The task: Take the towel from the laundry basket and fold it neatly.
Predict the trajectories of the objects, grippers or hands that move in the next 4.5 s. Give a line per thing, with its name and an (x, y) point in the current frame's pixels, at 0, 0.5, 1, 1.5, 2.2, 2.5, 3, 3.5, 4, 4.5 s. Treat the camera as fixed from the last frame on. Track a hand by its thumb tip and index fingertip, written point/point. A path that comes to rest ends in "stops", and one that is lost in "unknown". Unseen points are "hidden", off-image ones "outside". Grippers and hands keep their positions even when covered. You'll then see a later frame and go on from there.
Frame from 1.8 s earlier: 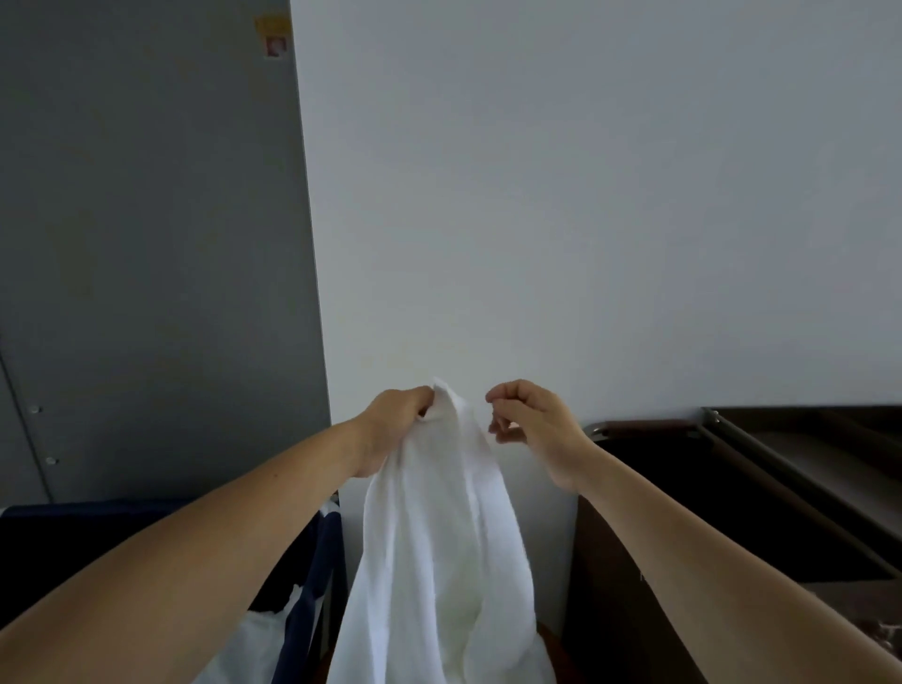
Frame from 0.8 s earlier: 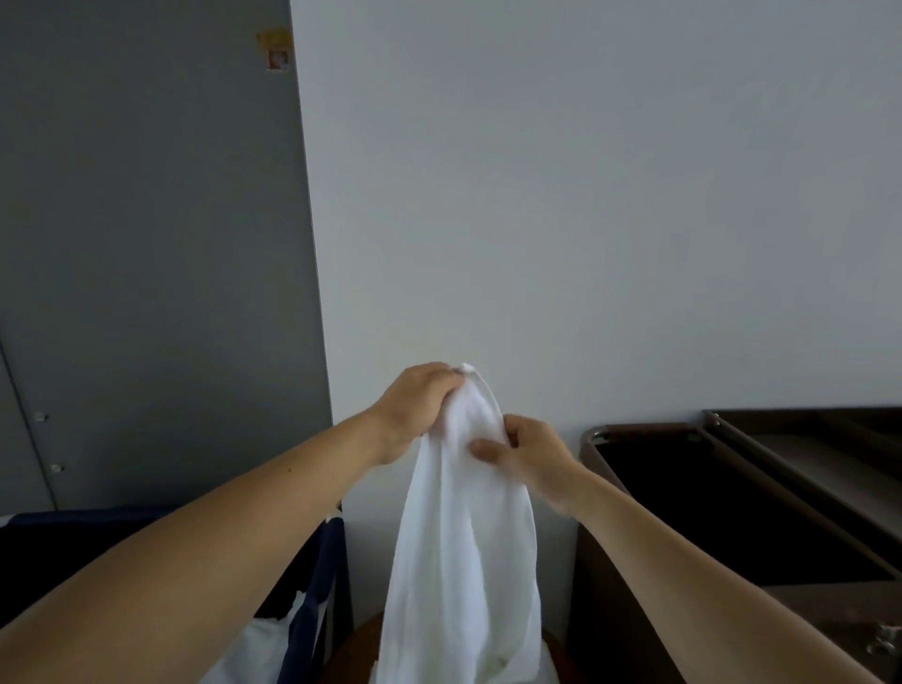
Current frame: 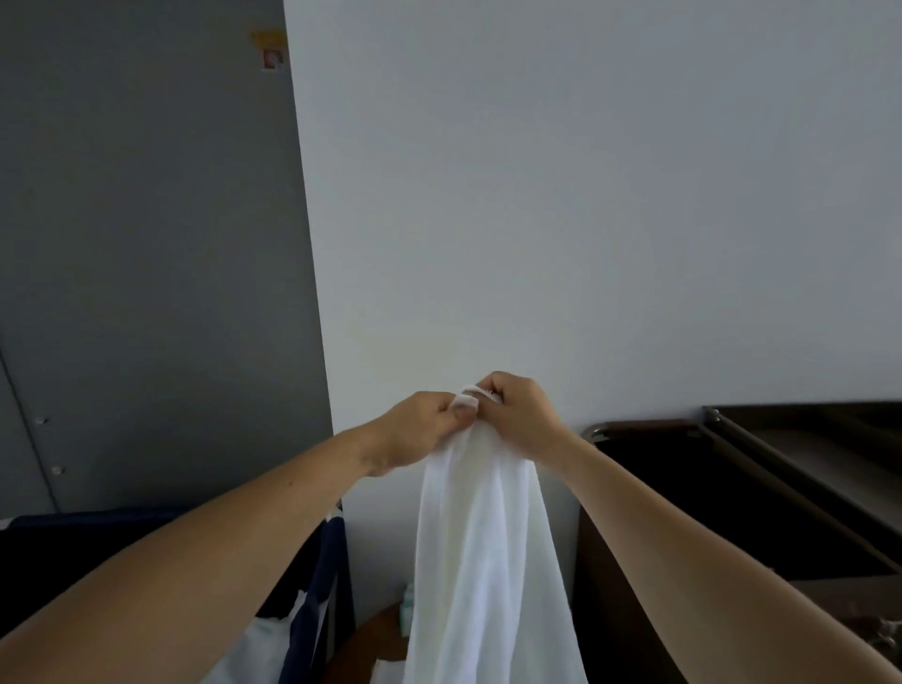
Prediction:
white towel: (486, 557) (444, 513) (511, 557) (456, 515) outside outside outside outside (453, 625) (484, 608)
left hand: (476, 403)/(482, 426) (398, 295)/(386, 318) (498, 410)/(506, 426) (412, 330)/(390, 343) (442, 488)/(435, 510) (456, 546)/(454, 562) (533, 648)/(521, 670) (506, 594)/(493, 599) (405, 480)/(387, 496) (462, 463)/(467, 471)
right hand: (465, 393)/(473, 404) (531, 464)/(521, 482) (489, 349)/(497, 381) (518, 476)/(518, 464) (510, 539)/(515, 529) outside/(576, 676) outside (517, 614)/(525, 582) (499, 526)/(500, 505) (473, 469)/(484, 445)

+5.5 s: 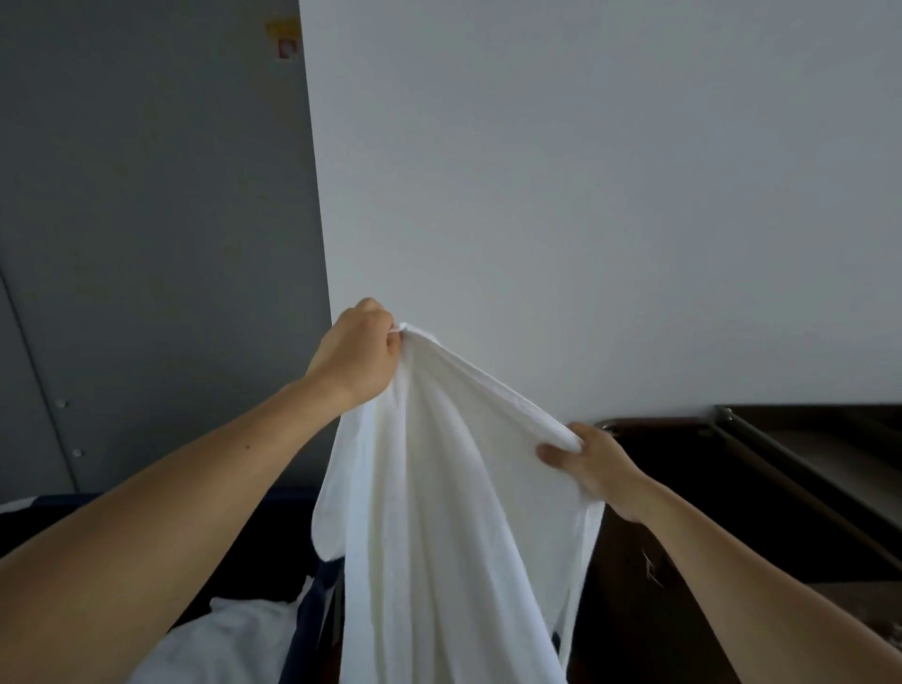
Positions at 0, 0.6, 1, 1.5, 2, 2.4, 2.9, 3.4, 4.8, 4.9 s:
white towel: (451, 515) (480, 552) (465, 537) (505, 573) (494, 570) (498, 608) (495, 579) (493, 449) (542, 407) (543, 407)
left hand: (387, 325)/(375, 351) (472, 395)/(440, 411) (413, 365)/(390, 381) (505, 436)/(477, 449) (468, 417)/(456, 441) (507, 437)/(513, 478) (471, 443)/(495, 443) (487, 312)/(483, 264) (516, 370)/(509, 376) (505, 372)/(488, 377)
right hand: (533, 451)/(540, 450) (525, 443)/(524, 455) (597, 476)/(600, 488) (514, 443)/(526, 450) (540, 414)/(575, 442) (502, 421)/(512, 461) (511, 430)/(523, 460) (509, 242)/(500, 271) (578, 171)/(555, 201) (578, 168)/(555, 198)

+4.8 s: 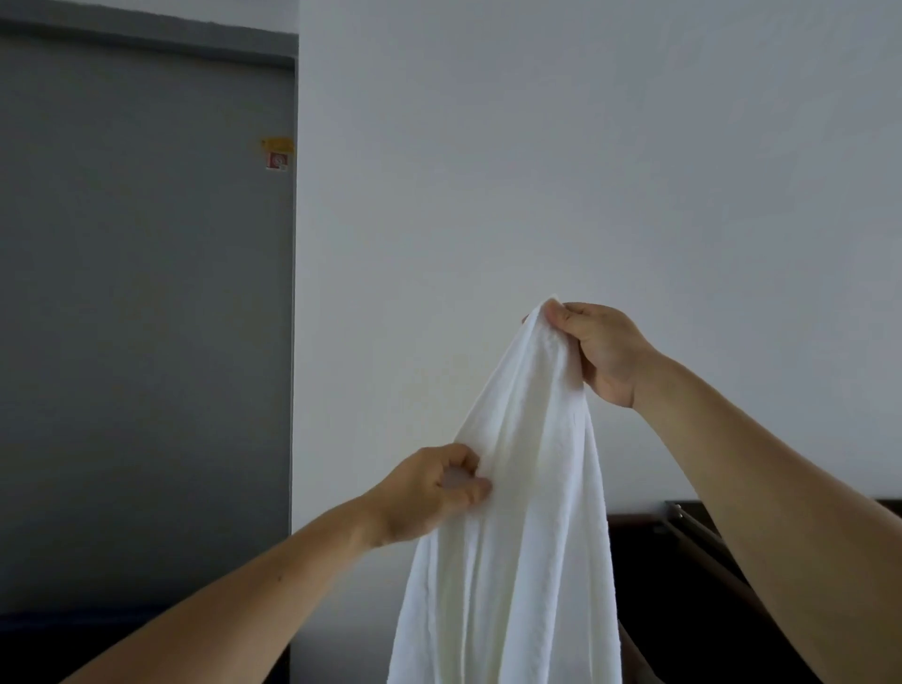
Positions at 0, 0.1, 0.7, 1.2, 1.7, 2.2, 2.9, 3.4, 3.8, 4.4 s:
white towel: (514, 522) (515, 522) (532, 520) (536, 526) (544, 528) (546, 530) (537, 544) (478, 588) (500, 553) (527, 522)
left hand: (489, 483)/(482, 488) (478, 483)/(461, 487) (465, 467)/(448, 504) (438, 519)/(419, 542) (428, 528)/(416, 546) (436, 552)/(422, 560) (401, 537)/(397, 544) (512, 424)/(505, 441) (436, 467)/(424, 488) (376, 522)/(405, 477)
right hand: (542, 305)/(523, 327) (542, 303)/(523, 326) (570, 287)/(575, 320) (575, 291)/(588, 314) (594, 283)/(603, 304) (588, 292)/(602, 315) (636, 290)/(665, 313) (523, 395)/(524, 419) (532, 339)/(535, 364) (580, 294)/(578, 319)

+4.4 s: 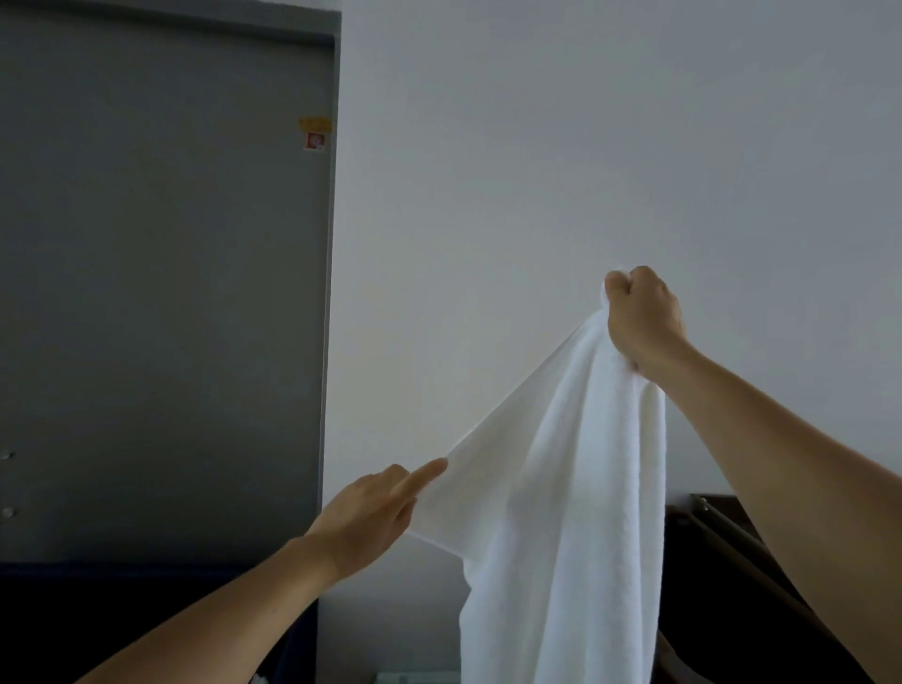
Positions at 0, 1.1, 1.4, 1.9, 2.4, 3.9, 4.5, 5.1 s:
white towel: (564, 501) (579, 523) (571, 508) (556, 520) (536, 567) (558, 520) (486, 509) (474, 532)
left hand: (415, 494)/(443, 453) (453, 547)/(450, 540) (404, 487)/(392, 508) (373, 449)/(385, 459) (507, 404)/(500, 413) (494, 323)/(503, 317) (412, 325)/(414, 320) (372, 322)/(367, 318)
right hand: (625, 279)/(622, 304) (636, 274)/(636, 301) (655, 281)/(653, 308) (667, 315)/(665, 342) (594, 400)/(613, 430) (599, 498)/(604, 456) (617, 482)/(620, 468) (614, 394)/(639, 393)

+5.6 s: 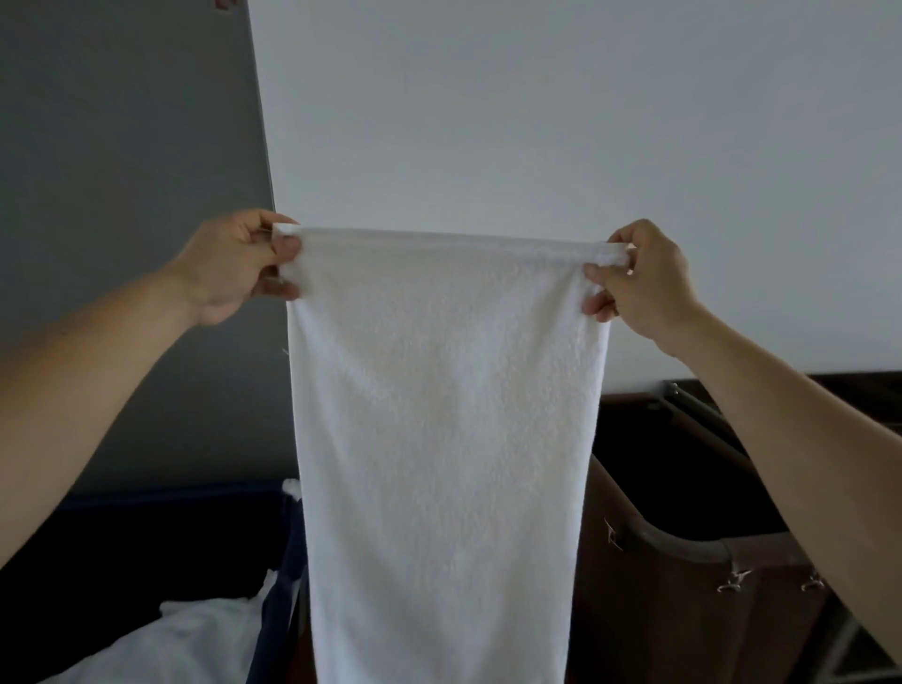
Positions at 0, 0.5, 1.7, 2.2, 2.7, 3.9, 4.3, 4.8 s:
white towel: (445, 451) (459, 403) outside (450, 434) outside outside stops
left hand: (297, 246)/(300, 236) (307, 234)/(316, 221) (289, 483)/(296, 476) (282, 267)/(289, 261) (249, 527)/(260, 513) (375, 625)/(356, 620) outside outside
right hand: (595, 267)/(611, 255) (589, 265)/(601, 256) (589, 493)/(596, 481) (595, 309)/(609, 292) (605, 511)/(617, 500) (516, 622)/(533, 610) (524, 673)/(537, 669) outside

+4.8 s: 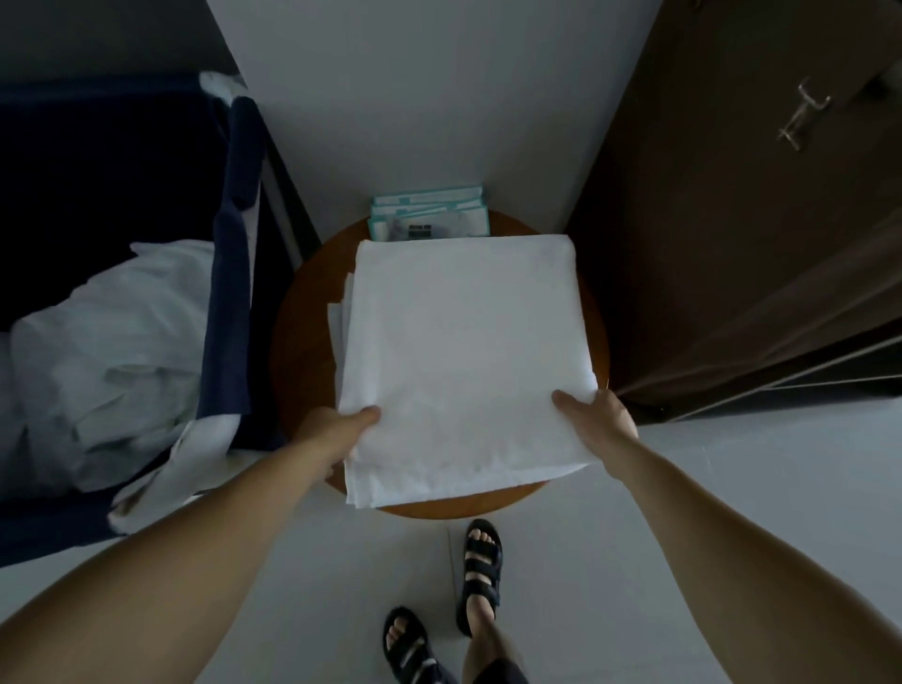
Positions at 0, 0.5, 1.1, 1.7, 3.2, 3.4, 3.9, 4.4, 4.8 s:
white towel: (468, 360) (467, 353) (466, 363) (459, 266) stops
white towel: (120, 331) (120, 331) (120, 331) (120, 331) (120, 331) (120, 331) (74, 257) outside hidden
left hand: (378, 410)/(360, 429) (400, 382)/(384, 386) (376, 395)/(367, 401) (440, 390)/(409, 346) (31, 325)/outside (52, 332)/(25, 316) (76, 287)/(46, 225) outside unknown
right hand: (555, 392)/(582, 401) (541, 373)/(559, 350) (552, 371)/(566, 369) (506, 383)/(520, 339) (112, 328)/(161, 264) (135, 341)/(181, 281) (53, 246)/(55, 241) outside unknown

